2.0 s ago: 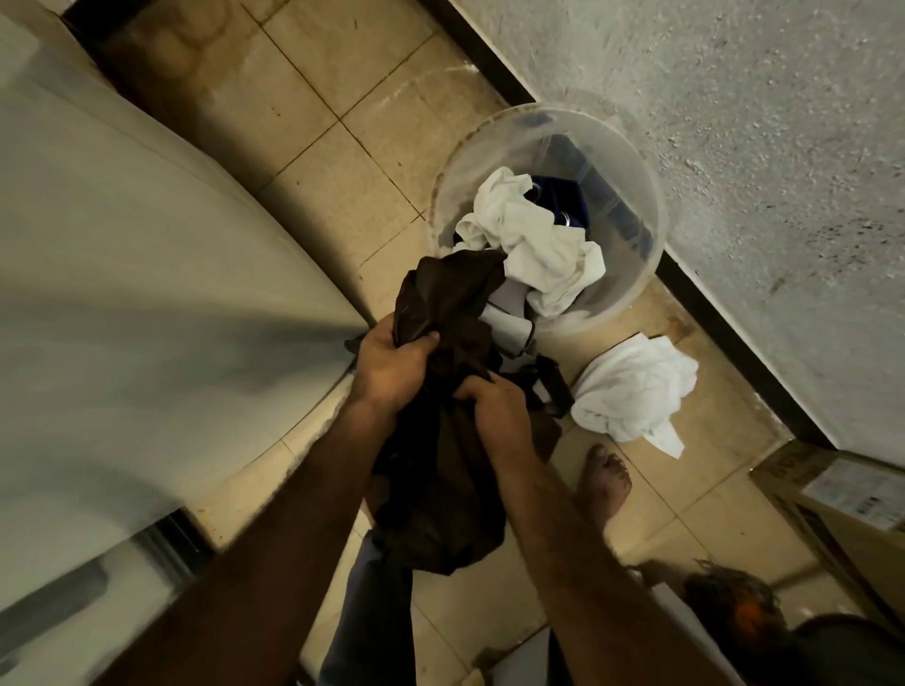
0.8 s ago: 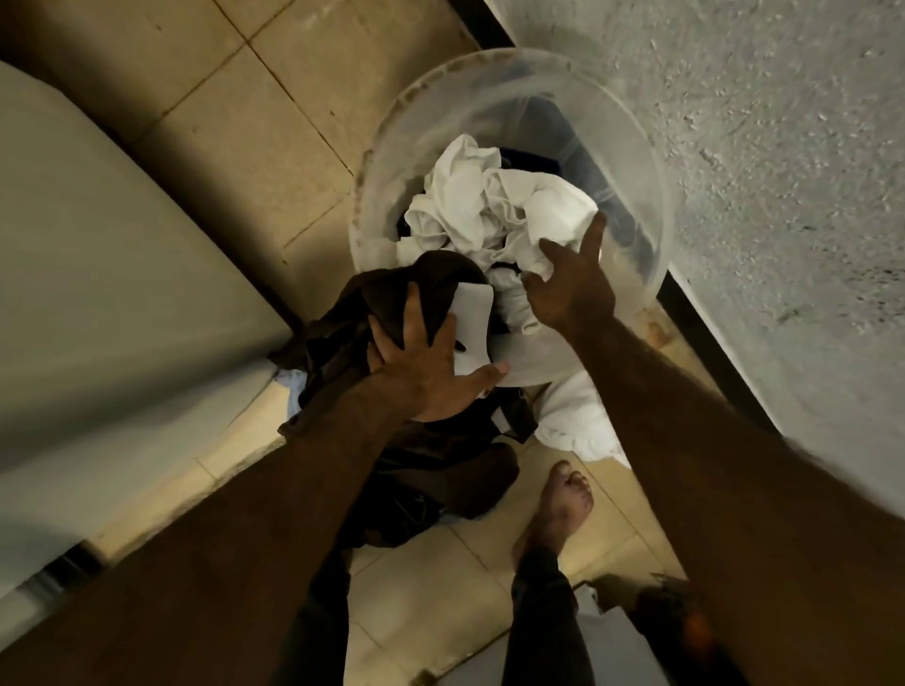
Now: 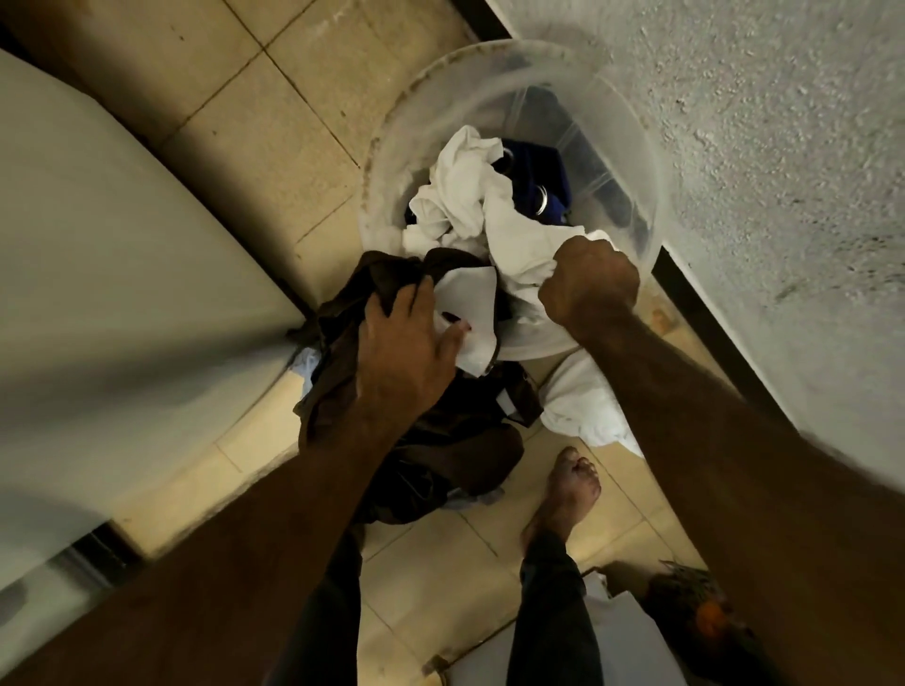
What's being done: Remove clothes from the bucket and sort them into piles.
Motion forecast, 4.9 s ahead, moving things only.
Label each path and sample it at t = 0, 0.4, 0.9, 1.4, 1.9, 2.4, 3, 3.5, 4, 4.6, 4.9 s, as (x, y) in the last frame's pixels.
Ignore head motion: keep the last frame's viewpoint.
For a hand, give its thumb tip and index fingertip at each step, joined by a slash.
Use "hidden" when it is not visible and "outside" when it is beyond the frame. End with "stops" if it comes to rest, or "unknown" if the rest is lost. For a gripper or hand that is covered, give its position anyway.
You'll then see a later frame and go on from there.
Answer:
dark brown cloth with white patch: (410, 403) (393, 401) (340, 395) stops
white garment: (537, 248) (515, 267) (497, 299) (631, 446) (814, 601) outside outside (827, 525) outside stops
navy blue curtain with eyelets: (537, 181) (537, 181) (537, 181) (537, 181) (537, 181) (537, 181) (537, 181) (537, 181) (537, 181) (537, 181) (530, 223)
left hand: (463, 324)/(422, 281) (386, 411)/(383, 400) (407, 360)/(403, 343) (530, 282)/(534, 305) (541, 349)/(559, 343) (551, 342)/(531, 336) (625, 380)/(623, 400) (627, 425)/(613, 435) (508, 365)/(489, 331) (473, 408)/(473, 334) (473, 409)/(474, 331)
right hand: (557, 272)/(572, 259) (548, 287)/(564, 270) (543, 290)/(550, 284) (583, 372)/(571, 398) (623, 327)/(604, 320) (586, 385)/(557, 391) (725, 463)/(720, 438) (690, 419)/(695, 404) (604, 330)/(599, 317) (475, 316)/(479, 318) (479, 309)/(488, 301)

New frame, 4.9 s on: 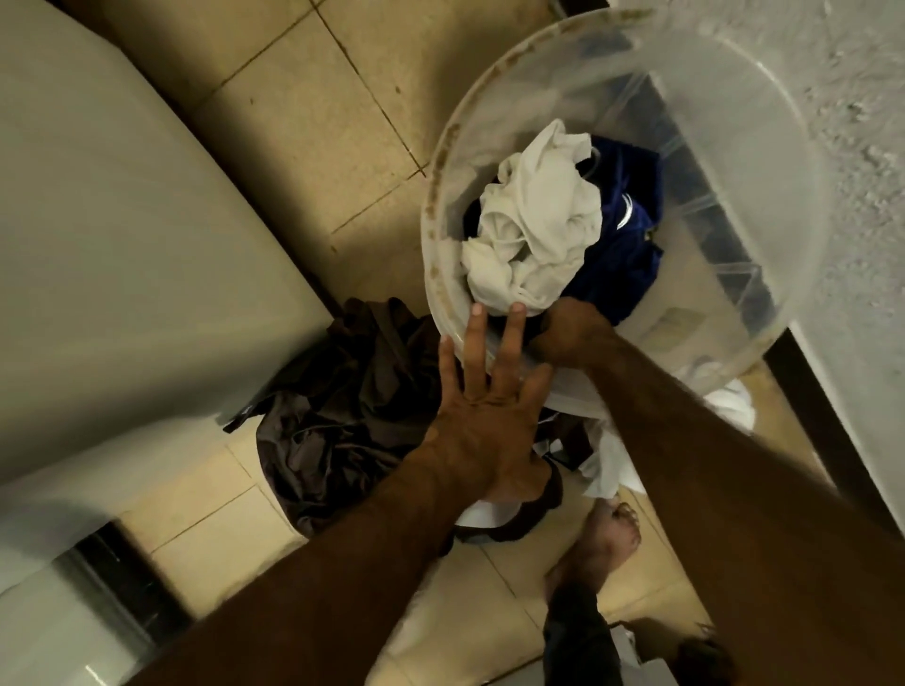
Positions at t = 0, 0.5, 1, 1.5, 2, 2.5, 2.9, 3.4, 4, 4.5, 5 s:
navy blue curtain with eyelets: (615, 240) (634, 288) (688, 437) (660, 507) (603, 540) (605, 616) outside (513, 568) (515, 556) (589, 674) (508, 652)
left hand: (534, 467)/(543, 371) (566, 400)/(547, 346) (595, 397)/(599, 385) (632, 507)/(652, 594) (444, 515)/(481, 461) (491, 546)/(511, 539) outside/(527, 656) (420, 499)/(458, 485) (441, 422)/(436, 496) outside outside
right hand: (541, 336)/(550, 327) (637, 349)/(635, 360) (726, 584)/(709, 580) (703, 318)/(763, 288) (655, 510)/(665, 514) (618, 623)/(565, 610) (590, 420)/(602, 401) (614, 472)/(625, 476) (793, 445)/(760, 427) (535, 443)/(584, 391) (526, 471)/(595, 413)

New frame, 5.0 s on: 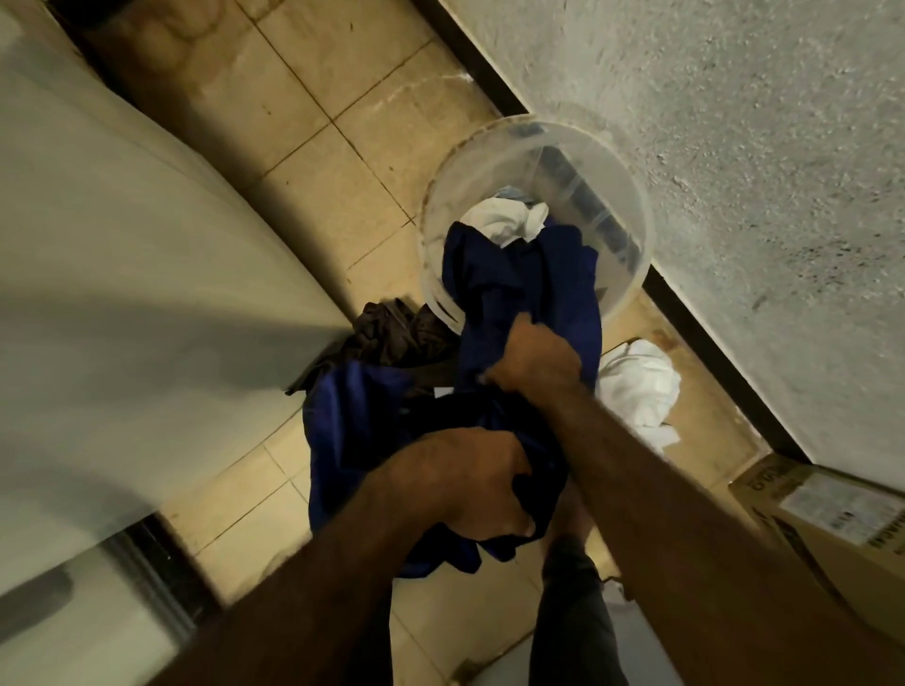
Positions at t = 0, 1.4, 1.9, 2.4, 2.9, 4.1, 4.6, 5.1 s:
navy blue curtain with eyelets: (474, 403) (485, 386) (482, 433) (486, 338) (465, 358) (455, 363) (466, 370) (432, 391)
left hand: (530, 522)/(505, 511) (502, 510)/(478, 509) (477, 449)/(473, 479) (508, 250)/(485, 292) (496, 287)/(476, 297) (492, 306)/(474, 329) (458, 370)/(473, 391) (437, 341)/(423, 326)
right hand: (487, 363)/(527, 332) (527, 317)/(534, 307) (507, 341)/(515, 336) (461, 364)/(462, 345) (482, 373)/(486, 339) (448, 405)/(462, 403) (501, 297)/(527, 291) (457, 358)/(439, 357)

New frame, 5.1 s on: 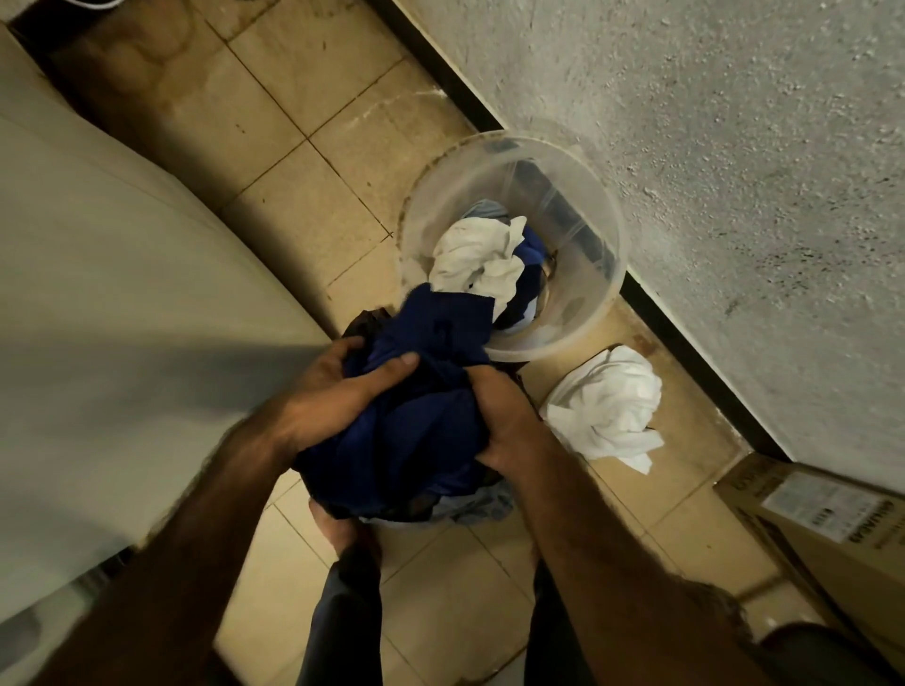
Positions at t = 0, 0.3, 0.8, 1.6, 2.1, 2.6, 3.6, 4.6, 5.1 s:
navy blue curtain with eyelets: (413, 410) (405, 426) (399, 424) (394, 447) (396, 417) stops
crumpled white garment: (478, 259) (478, 259) (478, 259) (478, 259) (478, 259) (470, 222) (492, 253) hidden hidden
left hand: (414, 361)/(401, 345) (417, 382)/(415, 388) (392, 365)/(385, 368) (485, 359)/(452, 305) (489, 348)/(465, 333) (490, 347)/(466, 324) (492, 353)/(455, 309) unknown
right hand: (437, 375)/(420, 374) (421, 382)/(394, 383) (425, 375)/(405, 374) (408, 440)/(417, 403) (503, 298)/(493, 291) (466, 324)/(465, 314) (510, 321)/(503, 324) unknown

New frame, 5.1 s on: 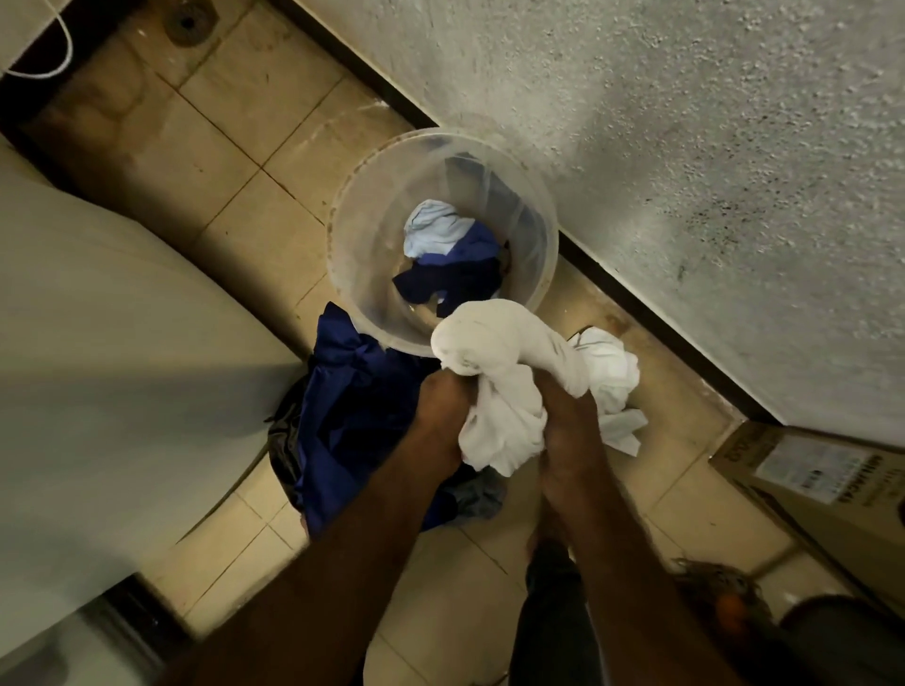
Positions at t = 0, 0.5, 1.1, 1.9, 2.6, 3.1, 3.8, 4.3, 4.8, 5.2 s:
crumpled white garment: hidden (607, 395) (595, 378) stops
navy, blue and pale blue shirt: (452, 255) (452, 255) (452, 255) (452, 255) (449, 257) (424, 262) (451, 296) (433, 368) (445, 372) (413, 388)

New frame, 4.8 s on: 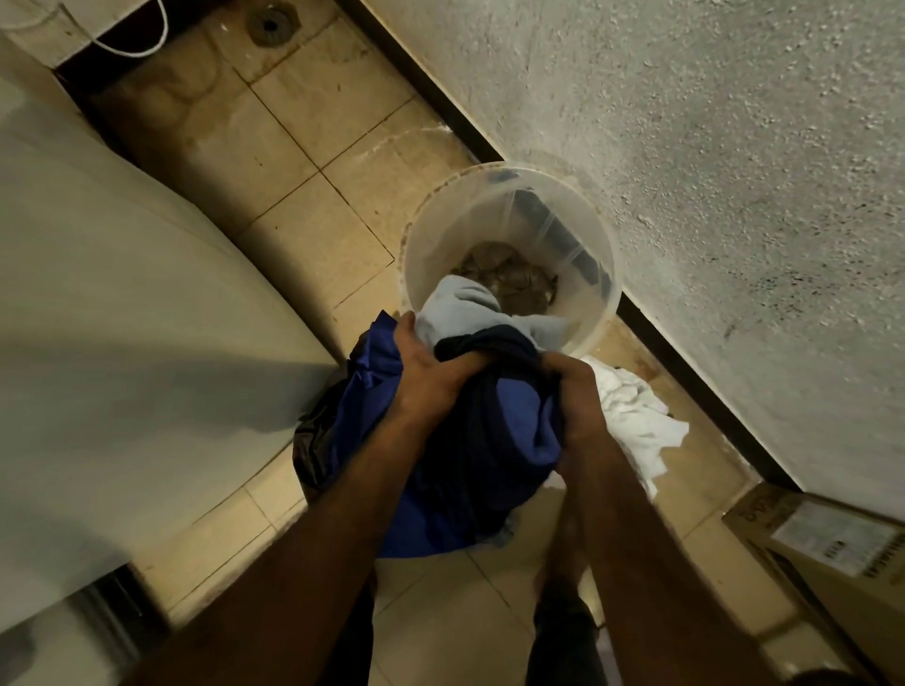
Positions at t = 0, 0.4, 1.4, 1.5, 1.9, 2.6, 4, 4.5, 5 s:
navy, blue and pale blue shirt: (492, 396) (454, 407) (366, 293) stops
khaki garment: (506, 277) (506, 277) (506, 277) (506, 277) (506, 277) (497, 284) (501, 363) (461, 391) (422, 417)
left hand: (500, 349)/(446, 312) (425, 354)/(416, 337) (479, 337)/(454, 302) (479, 338)/(458, 314) (470, 345)/(456, 351) (469, 345)/(453, 350) unknown

